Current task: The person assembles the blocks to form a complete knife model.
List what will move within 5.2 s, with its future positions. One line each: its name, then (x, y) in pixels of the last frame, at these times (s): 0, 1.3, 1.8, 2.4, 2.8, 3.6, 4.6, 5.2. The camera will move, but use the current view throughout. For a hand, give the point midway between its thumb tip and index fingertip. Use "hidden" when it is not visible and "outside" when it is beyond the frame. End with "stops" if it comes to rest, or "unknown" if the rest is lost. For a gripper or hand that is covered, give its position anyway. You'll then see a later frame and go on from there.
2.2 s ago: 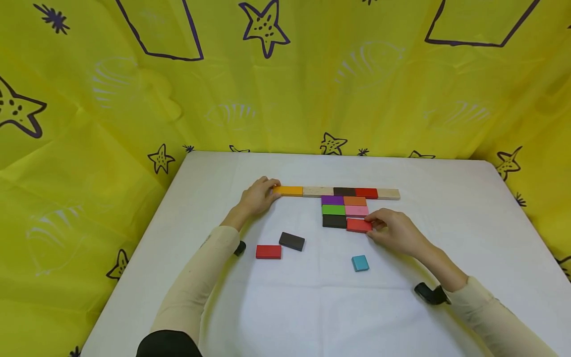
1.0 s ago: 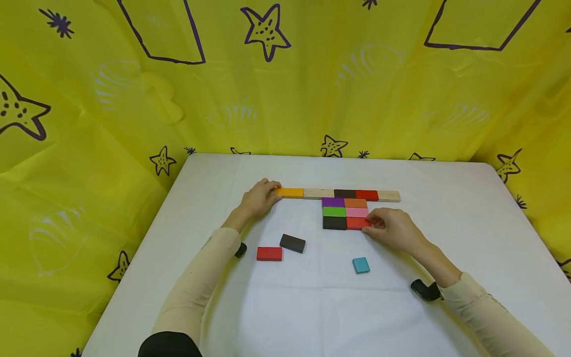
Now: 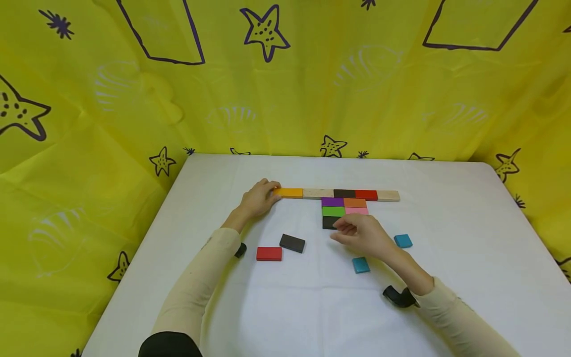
dark brown rectangular block: (293, 243) (292, 243) (293, 246) (301, 243) (319, 237) (340, 233) (375, 215) (384, 213)
right hand: (338, 235) (304, 249) (305, 249) (315, 246) (333, 243) (355, 239) (391, 222) (399, 219)

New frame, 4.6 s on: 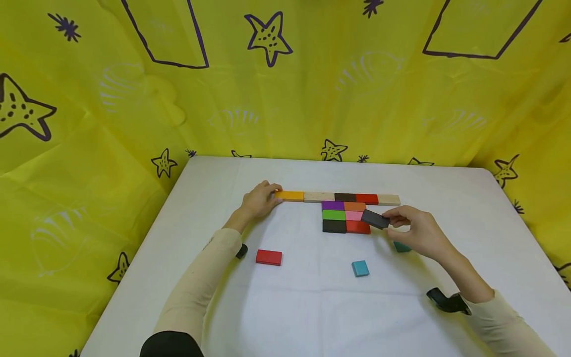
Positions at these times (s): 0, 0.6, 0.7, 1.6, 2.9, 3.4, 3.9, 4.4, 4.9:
dark brown rectangular block: (375, 219) (384, 217) (384, 216) (379, 212) stops
right hand: (391, 226) (399, 223) (399, 222) (393, 216) (389, 210) (387, 210) (362, 222) (336, 234) (318, 242)

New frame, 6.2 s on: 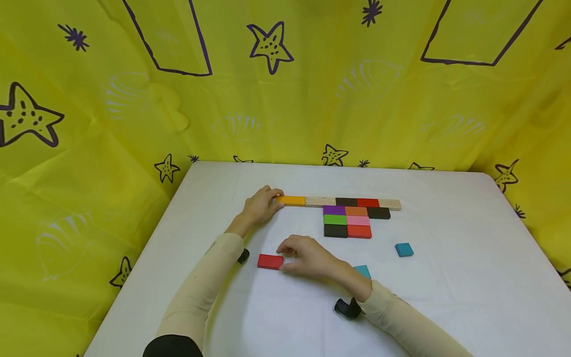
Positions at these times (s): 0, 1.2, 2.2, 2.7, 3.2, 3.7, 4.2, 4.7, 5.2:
red rectangular block: (270, 262) (275, 265) (302, 256) (318, 250) (335, 242) (352, 235) (367, 232) (379, 228) (384, 227)
right hand: (283, 263) (286, 266) (314, 258) (330, 255) (346, 248) (364, 241) (379, 238) (393, 234) (397, 232)

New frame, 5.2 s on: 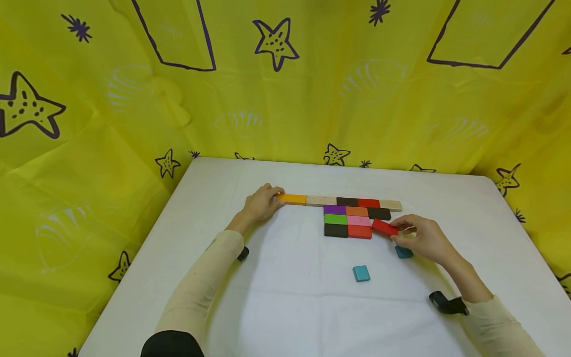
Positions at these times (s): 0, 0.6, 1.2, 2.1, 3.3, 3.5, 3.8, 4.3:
right hand: (397, 234) (395, 230) (394, 226) (392, 225) (405, 247) (406, 251) (408, 253) (411, 253)

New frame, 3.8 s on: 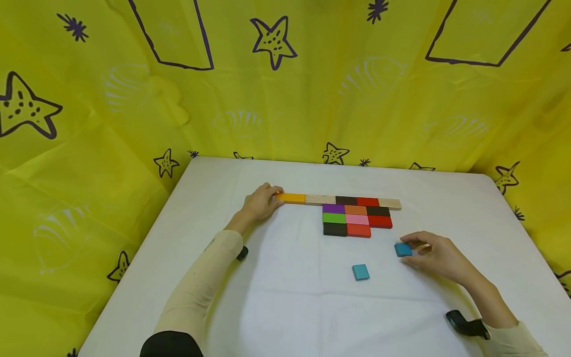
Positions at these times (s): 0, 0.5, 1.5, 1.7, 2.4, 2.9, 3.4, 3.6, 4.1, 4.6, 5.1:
blue square block: (403, 250) (403, 248) (401, 228) (400, 224) (397, 217) (396, 214) stops
right hand: (407, 251) (411, 251) (408, 231) (406, 228) (404, 220) (403, 216) (402, 214) (402, 214) (405, 218) (393, 233) (380, 250)

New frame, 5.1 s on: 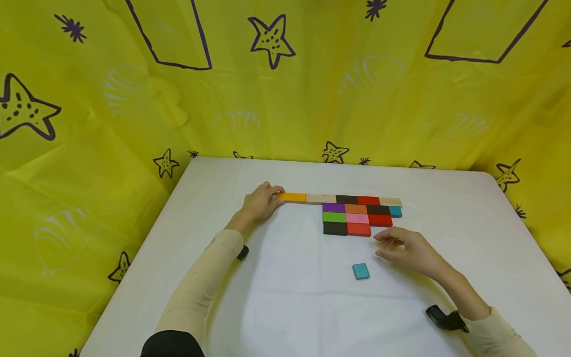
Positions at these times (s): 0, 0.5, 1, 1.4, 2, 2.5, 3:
light blue square block: (360, 271) (360, 271) (361, 271) (361, 270) (372, 252) (380, 239) (377, 233)
right hand: (380, 249) (370, 267) (367, 274) (367, 272) (381, 255) (387, 243) (384, 237)

